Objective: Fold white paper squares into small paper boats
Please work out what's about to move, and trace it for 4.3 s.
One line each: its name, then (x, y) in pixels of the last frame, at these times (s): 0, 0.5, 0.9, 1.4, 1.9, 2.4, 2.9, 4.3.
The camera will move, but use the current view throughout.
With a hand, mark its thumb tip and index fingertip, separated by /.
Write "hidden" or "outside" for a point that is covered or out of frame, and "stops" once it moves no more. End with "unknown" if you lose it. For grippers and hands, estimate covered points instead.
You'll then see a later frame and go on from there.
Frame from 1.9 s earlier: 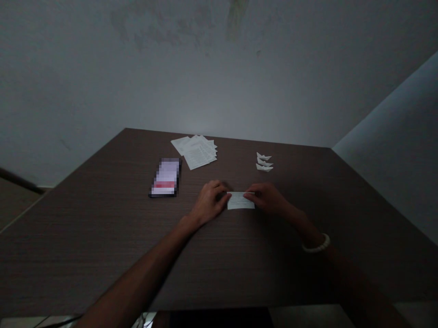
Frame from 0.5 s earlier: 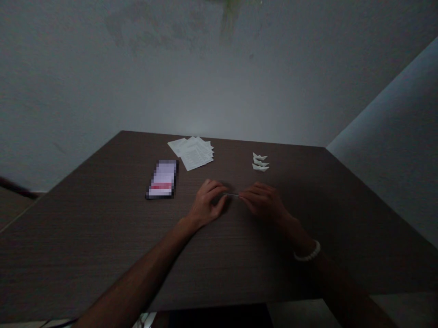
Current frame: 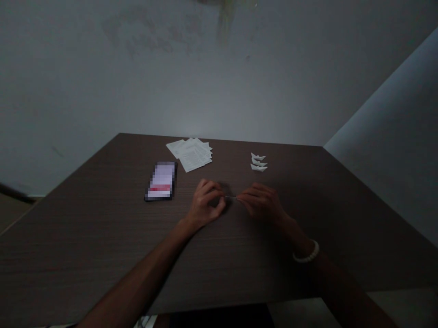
folded white paper sheet: (231, 197) (233, 195) (232, 194) (232, 200) (233, 197) (234, 199) (234, 205) (237, 205)
left hand: (225, 197)/(225, 197) (225, 198)/(228, 192) (224, 201)/(225, 202) (226, 211)/(233, 201) (229, 207)/(231, 205) (230, 208)/(233, 205) (234, 218)/(234, 204) (232, 210)/(234, 207)

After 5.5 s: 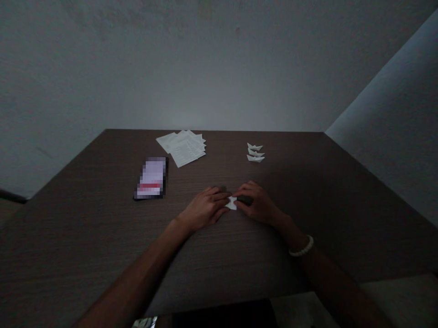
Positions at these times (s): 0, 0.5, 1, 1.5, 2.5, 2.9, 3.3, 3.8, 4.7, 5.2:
left hand: (229, 209)/(234, 204) (229, 210)/(232, 206) (229, 210)/(231, 205) (229, 210)/(232, 206) (225, 206)/(231, 207) (225, 205)/(229, 200) (224, 205)/(226, 199) (225, 207)/(227, 201) (227, 210)/(232, 199) (222, 209)/(220, 207)

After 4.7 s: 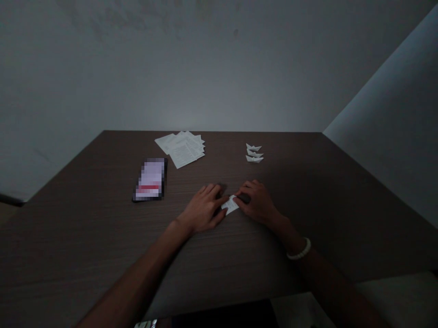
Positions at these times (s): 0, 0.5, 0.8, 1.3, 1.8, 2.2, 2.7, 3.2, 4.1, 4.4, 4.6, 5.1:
left hand: (227, 210)/(231, 199) (222, 209)/(220, 207) (222, 209)/(217, 211) (223, 210)/(223, 209) (220, 209)/(219, 211) (220, 210)/(219, 211) (220, 210)/(220, 211) (221, 209)/(218, 212) (220, 207)/(219, 208) (226, 207)/(227, 203) (227, 210)/(228, 200) (229, 210)/(230, 194)
right hand: (235, 198)/(237, 196) (235, 198)/(237, 196) (238, 196)/(238, 195) (234, 196)/(235, 194) (227, 198)/(230, 195) (227, 197)/(231, 194) (236, 192)/(239, 191) (226, 197)/(229, 193) (235, 194)/(236, 192) (234, 195)/(233, 194) (234, 196)/(232, 195) (230, 192)/(232, 193)

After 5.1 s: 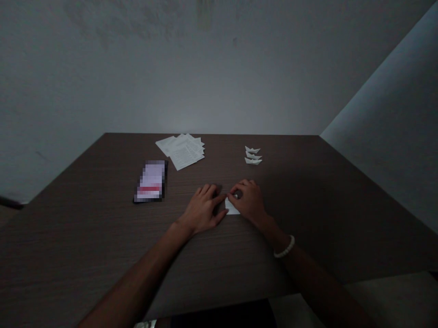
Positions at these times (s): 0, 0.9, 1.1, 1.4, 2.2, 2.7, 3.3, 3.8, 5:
folded white paper sheet: (232, 206) (232, 204) (231, 203) (231, 203) (231, 205) (231, 205) (229, 199) (226, 196) (227, 193)
left hand: (228, 212)/(229, 196) (226, 211)/(227, 197) (226, 211)/(226, 197) (226, 210)/(226, 197) (227, 211)/(227, 197) (227, 211)/(226, 198) (221, 204)/(227, 190) (215, 198)/(220, 195) (221, 205)/(224, 206)

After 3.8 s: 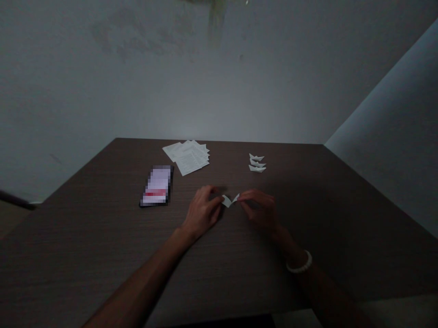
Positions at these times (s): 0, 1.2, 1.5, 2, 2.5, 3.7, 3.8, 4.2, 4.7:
left hand: (220, 204)/(225, 200) (226, 211)/(229, 212) (226, 210)/(229, 210) (219, 204)/(222, 203) (222, 207)/(226, 198) (217, 206)/(225, 205) (217, 206)/(225, 204) (222, 209)/(224, 208) (224, 215)/(234, 217)
right hand: (242, 200)/(238, 202) (238, 202)/(232, 200) (236, 207)/(231, 208) (239, 204)/(233, 205) (240, 202)/(234, 202) (242, 202)/(238, 203) (244, 199)/(240, 200) (241, 197)/(238, 194) (236, 202)/(236, 190)

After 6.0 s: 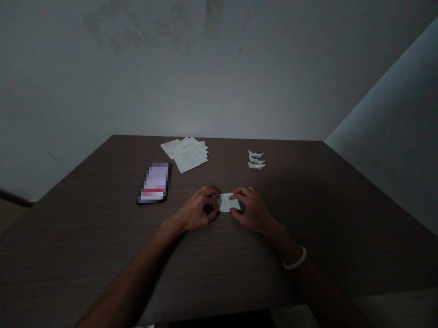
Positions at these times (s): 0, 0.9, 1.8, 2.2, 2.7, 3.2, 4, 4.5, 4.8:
left hand: (217, 210)/(220, 211) (217, 209)/(220, 212) (218, 210)/(222, 212) (218, 211)/(222, 213) (221, 205)/(223, 205) stops

